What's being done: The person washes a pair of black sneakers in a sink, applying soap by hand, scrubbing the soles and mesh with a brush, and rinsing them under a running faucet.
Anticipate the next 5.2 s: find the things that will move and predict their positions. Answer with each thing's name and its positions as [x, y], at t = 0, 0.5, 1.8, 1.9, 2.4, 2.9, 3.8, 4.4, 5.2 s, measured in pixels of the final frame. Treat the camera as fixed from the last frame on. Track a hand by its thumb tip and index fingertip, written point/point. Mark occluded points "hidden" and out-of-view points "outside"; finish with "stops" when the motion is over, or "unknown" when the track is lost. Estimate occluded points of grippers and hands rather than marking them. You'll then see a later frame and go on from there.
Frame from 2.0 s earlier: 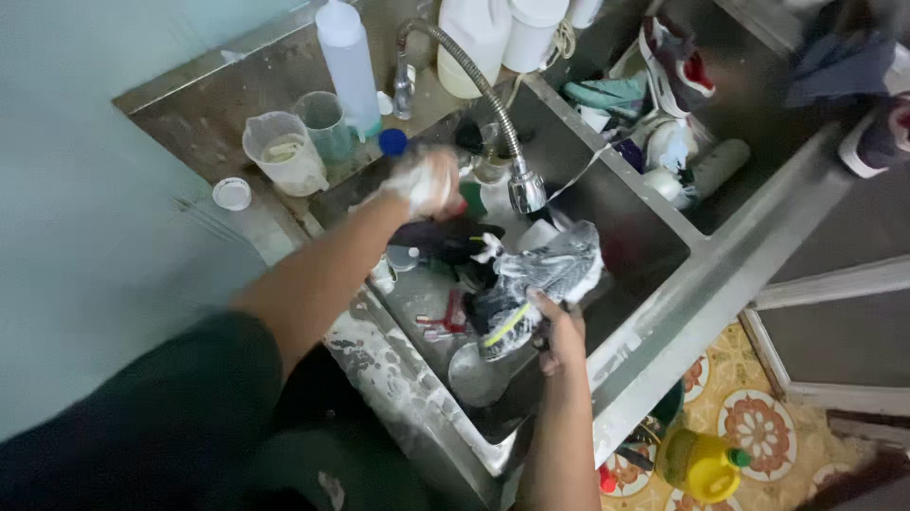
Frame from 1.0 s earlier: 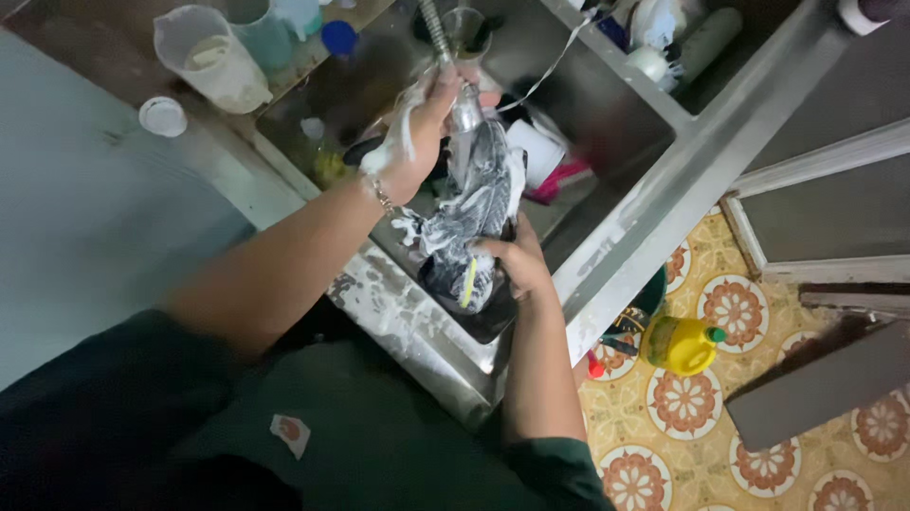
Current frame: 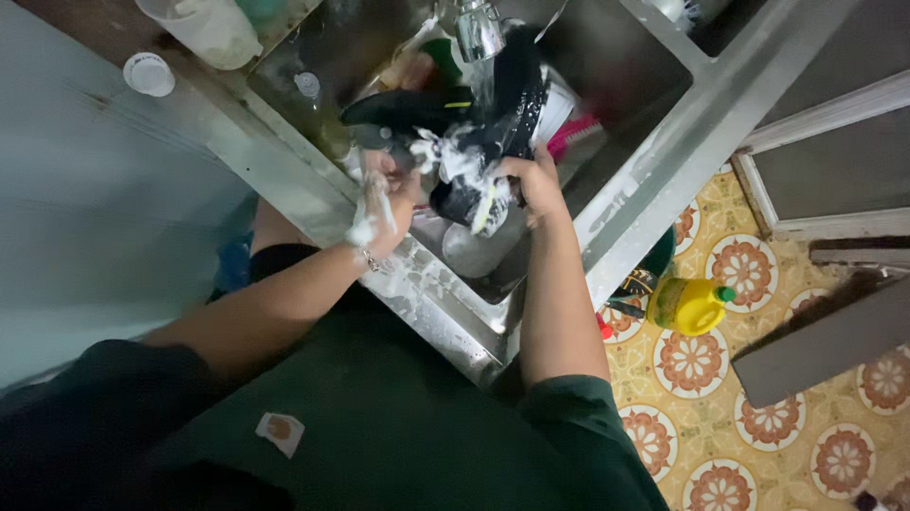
black sneaker with yellow heel stripe: [495, 135] [532, 111] [536, 128] [545, 127] [563, 129] [618, 107] [637, 120] [627, 116] [624, 118]
black long-handled scrub brush: hidden [574, 110] [592, 132] [607, 122] [624, 124] [680, 108] [693, 134] [686, 128] [682, 124]
small clear plastic soap cup: [472, 251] [472, 251] [472, 251] [472, 251] [472, 251] [482, 250] [492, 129] [486, 144] [492, 175]
left hand: [408, 165]/[400, 163] [515, 147]/[484, 156] [515, 123]/[499, 128] [477, 102]/[478, 79] [506, 65]/[467, 14] [461, 267]/[469, 229] [469, 119]/[467, 123] [451, 144]/[462, 129] [464, 180]/[479, 164]
right hand: [495, 170]/[509, 141] [511, 140]/[532, 122] [551, 133]/[539, 129] [553, 132]/[556, 127] [547, 140]/[589, 136] [585, 140]/[660, 147] [601, 135]/[666, 143] [599, 138]/[664, 146] [596, 140]/[658, 141]

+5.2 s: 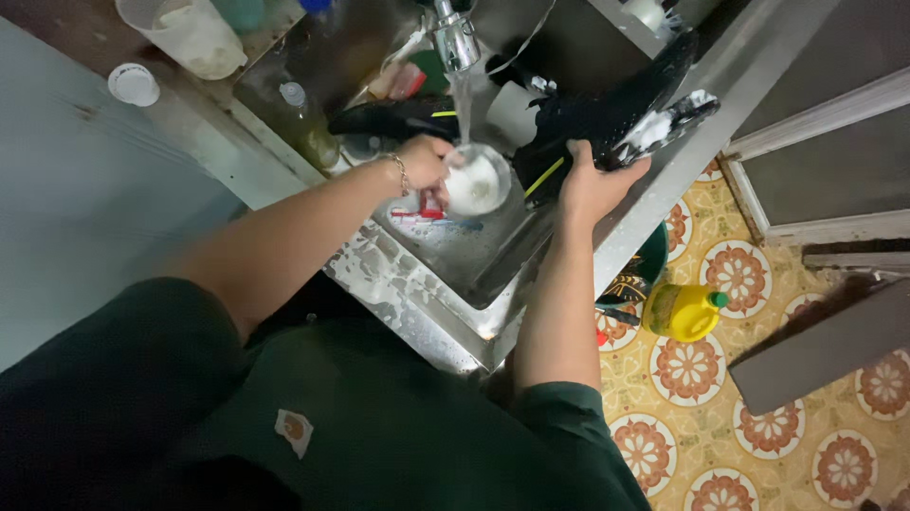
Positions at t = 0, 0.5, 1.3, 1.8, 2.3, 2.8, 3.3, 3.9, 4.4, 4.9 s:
black sneaker with yellow heel stripe: [603, 122] [576, 122] [508, 155] [460, 189] [472, 184] [446, 169] [400, 126] [395, 109] [451, 167] [495, 137]
black long-handled scrub brush: [660, 128] [631, 118] [567, 144] hidden hidden hidden [477, 229] [450, 248] [466, 224] [505, 207]
small clear plastic soap cup: [475, 180] [465, 262] [456, 261] stops
left hand: [448, 186]/[463, 171] [450, 242]/[456, 244] [393, 67]/[396, 47] unknown
right hand: [576, 144]/[638, 145] [549, 147]/[601, 139] [512, 164]/[535, 162] [488, 187]/[472, 189] [498, 197]/[484, 184] [474, 186]/[457, 189] [480, 248]/[491, 243] [460, 265]/[467, 265] [478, 238]/[480, 233] [512, 232]/[512, 230]

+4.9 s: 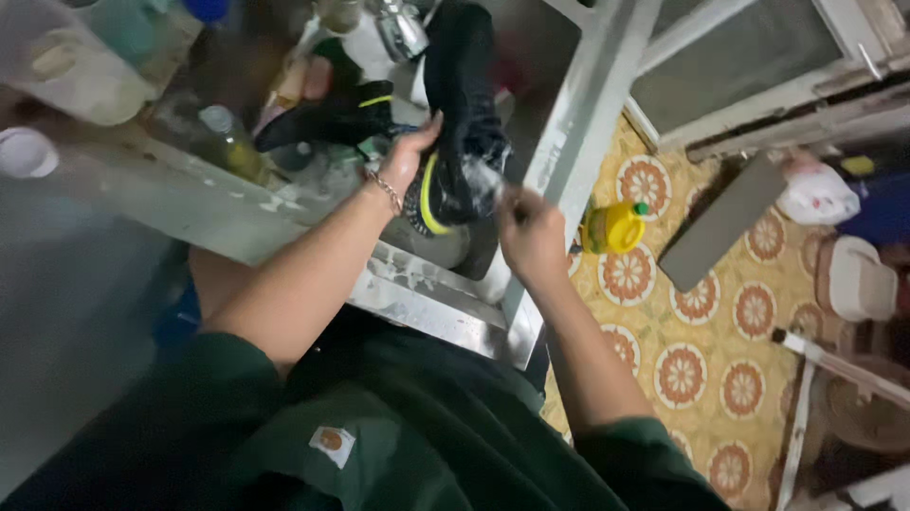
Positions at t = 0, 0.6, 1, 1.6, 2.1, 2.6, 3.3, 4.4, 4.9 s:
black sneaker with yellow heel stripe: [461, 121] [470, 126] [461, 131] [465, 137] [456, 134] [458, 148] [452, 157] [456, 163] [458, 175]
black long-handled scrub brush: [491, 185] [478, 201] [474, 214] [479, 218] [461, 209] [472, 202] [463, 239] [452, 250] [514, 210]
left hand: [462, 125]/[469, 117] [447, 113]/[463, 104] [446, 115]/[457, 112] [441, 122]/[452, 106] [432, 120]/[440, 105] [445, 129]/[460, 117] [431, 133]/[443, 115] [436, 141]/[458, 122] [443, 144]/[456, 134]
right hand: [505, 205]/[503, 204] [487, 224]/[483, 223] [490, 240]/[486, 229] [478, 249]/[470, 242] [472, 226]/[463, 239] [487, 209]/[486, 223] [478, 263]/[481, 271] [468, 265]/[451, 258] [505, 242]/[501, 236]

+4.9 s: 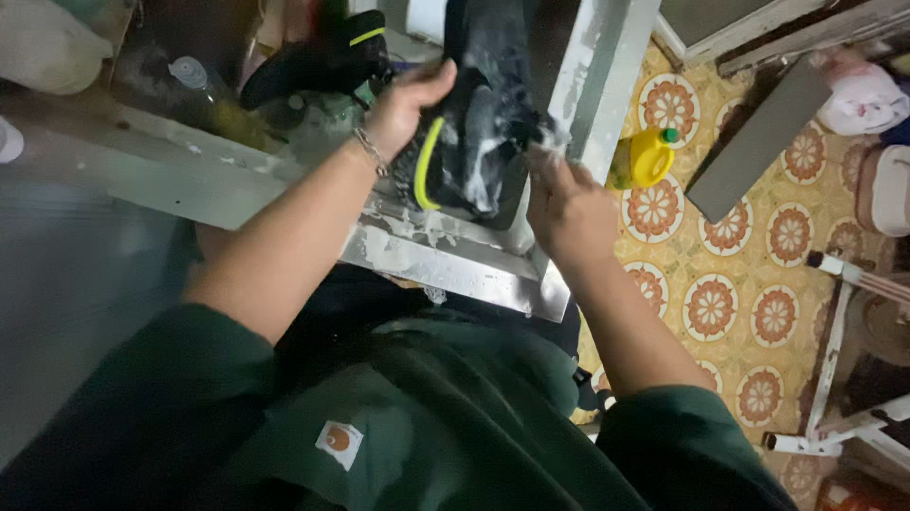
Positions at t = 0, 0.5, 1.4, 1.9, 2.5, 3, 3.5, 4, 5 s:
black sneaker with yellow heel stripe: [476, 111] [498, 102] [488, 103] [485, 83] [484, 98] [493, 107] [473, 81] [468, 68] [479, 92]
black long-handled scrub brush: [546, 145] [541, 131] [538, 123] [517, 136] [514, 132] [522, 142] [498, 128] [484, 161] [505, 145]
left hand: [456, 73]/[470, 60] [472, 73]/[494, 66] [489, 84]/[499, 76] [490, 77]/[494, 60] [462, 73]/[474, 63] [489, 86]/[503, 68] [463, 81]/[480, 68] [447, 55]/[460, 39] [441, 93]/[449, 63]
right hand: [538, 184]/[533, 178] [524, 145]/[527, 169] [527, 136]/[516, 143] [517, 138]/[508, 141] [513, 148]/[507, 194] [528, 138]/[522, 177] [506, 152]/[498, 202] [500, 180]/[498, 238] [513, 165]/[510, 216]

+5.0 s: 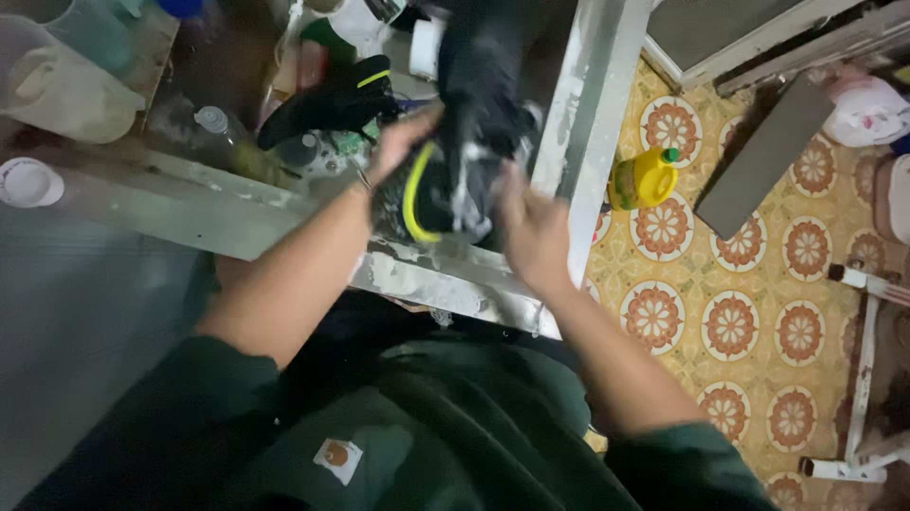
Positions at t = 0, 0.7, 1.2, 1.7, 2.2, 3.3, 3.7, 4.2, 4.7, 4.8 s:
black sneaker with yellow heel stripe: [469, 125] [451, 114] [485, 170] [479, 201] [445, 215] [370, 184] [434, 193] [461, 197] [456, 200] [460, 192]
black long-handled scrub brush: [491, 173] [486, 217] [632, 159] [648, 150] [562, 129] [474, 194] [463, 196] [459, 237] [475, 203] [450, 247]
left hand: [434, 128]/[440, 100] [436, 103]/[446, 77] [458, 199]/[472, 199] [395, 205]/[380, 228] [398, 216]/[401, 216] [274, 187]/[304, 207] [334, 215]/[390, 208] [331, 198]/[441, 175] stops
right hand: [498, 191]/[499, 239] [544, 268]/[523, 243] [577, 196]/[576, 195] [565, 165]/[577, 173] [539, 166]/[522, 165] [501, 202]/[502, 202] [478, 237]/[486, 228] [491, 251]/[494, 250] [496, 240]/[497, 245] [491, 257]/[494, 267]

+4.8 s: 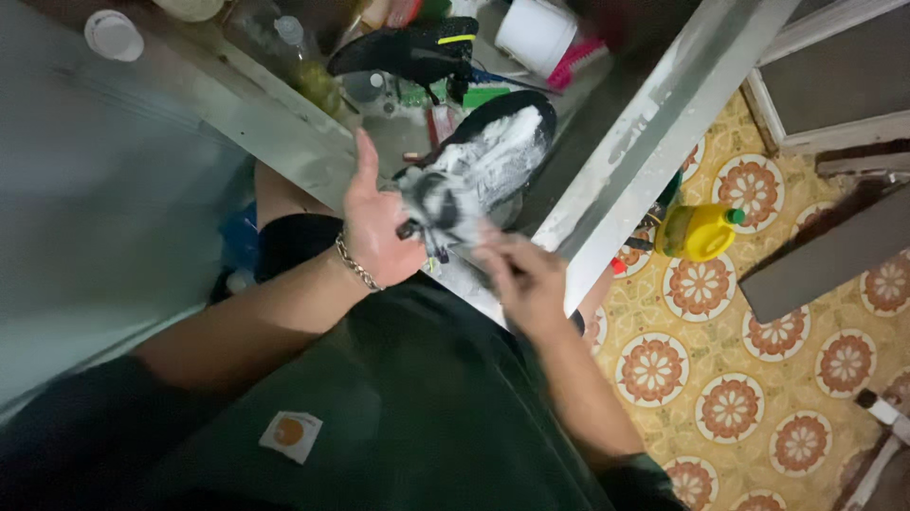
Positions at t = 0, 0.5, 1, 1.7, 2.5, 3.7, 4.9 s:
black sneaker with yellow heel stripe: [478, 165] [476, 171] [468, 188] [446, 193] [445, 210] [452, 208] [460, 207]
black long-handled scrub brush: [455, 216] [523, 158] [522, 185] [579, 170] [460, 228] [493, 193] [369, 255]
left hand: [359, 127]/[469, 146] [368, 131]/[469, 141] [425, 232]/[404, 179] [448, 254]/[421, 266] [484, 266]/[470, 265] [481, 296]/[498, 294] [457, 335]/[488, 316]
right hand: [490, 239]/[490, 249] [523, 213]/[520, 225] [532, 208]/[536, 204] [570, 219]/[567, 222] [512, 248]/[518, 259] [518, 228]/[519, 231] [430, 265]/[443, 259]

